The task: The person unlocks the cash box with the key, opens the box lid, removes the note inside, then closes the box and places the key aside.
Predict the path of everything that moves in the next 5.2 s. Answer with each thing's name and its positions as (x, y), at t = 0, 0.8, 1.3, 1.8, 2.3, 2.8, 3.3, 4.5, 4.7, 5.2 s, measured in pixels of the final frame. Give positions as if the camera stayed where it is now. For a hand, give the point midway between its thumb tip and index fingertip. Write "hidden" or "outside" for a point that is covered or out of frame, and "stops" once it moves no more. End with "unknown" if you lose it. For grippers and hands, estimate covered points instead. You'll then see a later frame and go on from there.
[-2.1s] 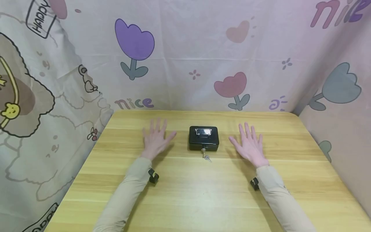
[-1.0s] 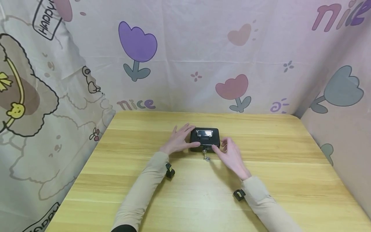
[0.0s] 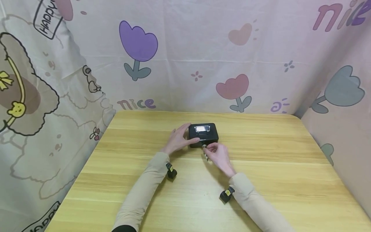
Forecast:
small silver keys on a ring: (205, 151) (205, 149) (205, 149) (204, 152) (205, 151) (204, 152) (206, 161) stops
right hand: (202, 150) (201, 153) (201, 152) (201, 152) (202, 153) (202, 154) (215, 142) (211, 144) stops

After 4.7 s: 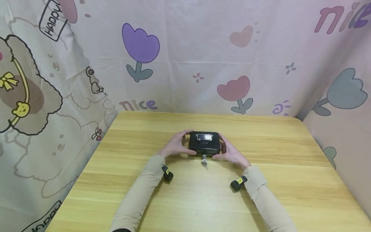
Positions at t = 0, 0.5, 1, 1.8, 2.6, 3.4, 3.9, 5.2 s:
left hand: (190, 142) (191, 138) (190, 130) (187, 128) (191, 140) (190, 146) stops
right hand: (212, 146) (212, 145) (213, 146) (213, 145) (213, 144) (202, 144) stops

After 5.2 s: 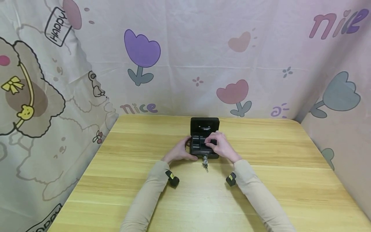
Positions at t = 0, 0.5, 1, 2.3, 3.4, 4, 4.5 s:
black plastic coin tray: (204, 142) (212, 141) (225, 139) (237, 138) stops
right hand: (202, 145) (210, 143) (223, 142) (236, 141) (235, 138) (219, 142) (205, 146)

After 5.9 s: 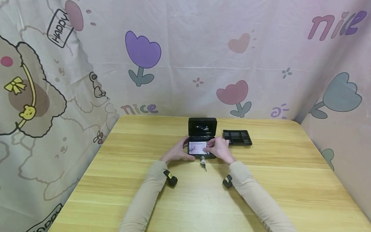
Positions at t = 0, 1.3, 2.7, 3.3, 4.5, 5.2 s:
folded purple banknote: (199, 148) (203, 144) (233, 153) (235, 156) stops
right hand: (201, 148) (207, 146) (238, 154) (239, 157) (240, 156) (236, 149)

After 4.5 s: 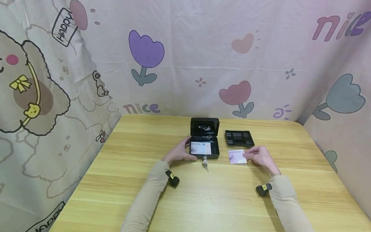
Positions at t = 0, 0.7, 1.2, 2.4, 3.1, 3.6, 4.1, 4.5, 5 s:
right hand: (242, 156) (239, 149) (224, 146) (203, 146) (203, 147) (203, 145) (202, 144) stops

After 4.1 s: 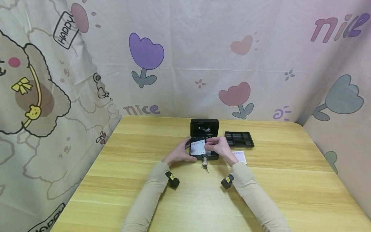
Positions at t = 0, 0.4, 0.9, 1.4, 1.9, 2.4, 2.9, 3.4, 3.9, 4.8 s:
folded pale blue banknote: (198, 148) (198, 148) (198, 147) (200, 145) (203, 143) (211, 141) (226, 141) (237, 142) (249, 147) (256, 155)
right hand: (202, 145) (199, 146) (199, 146) (202, 143) (206, 143) (215, 143) (231, 142) (242, 143) (255, 148) (260, 154)

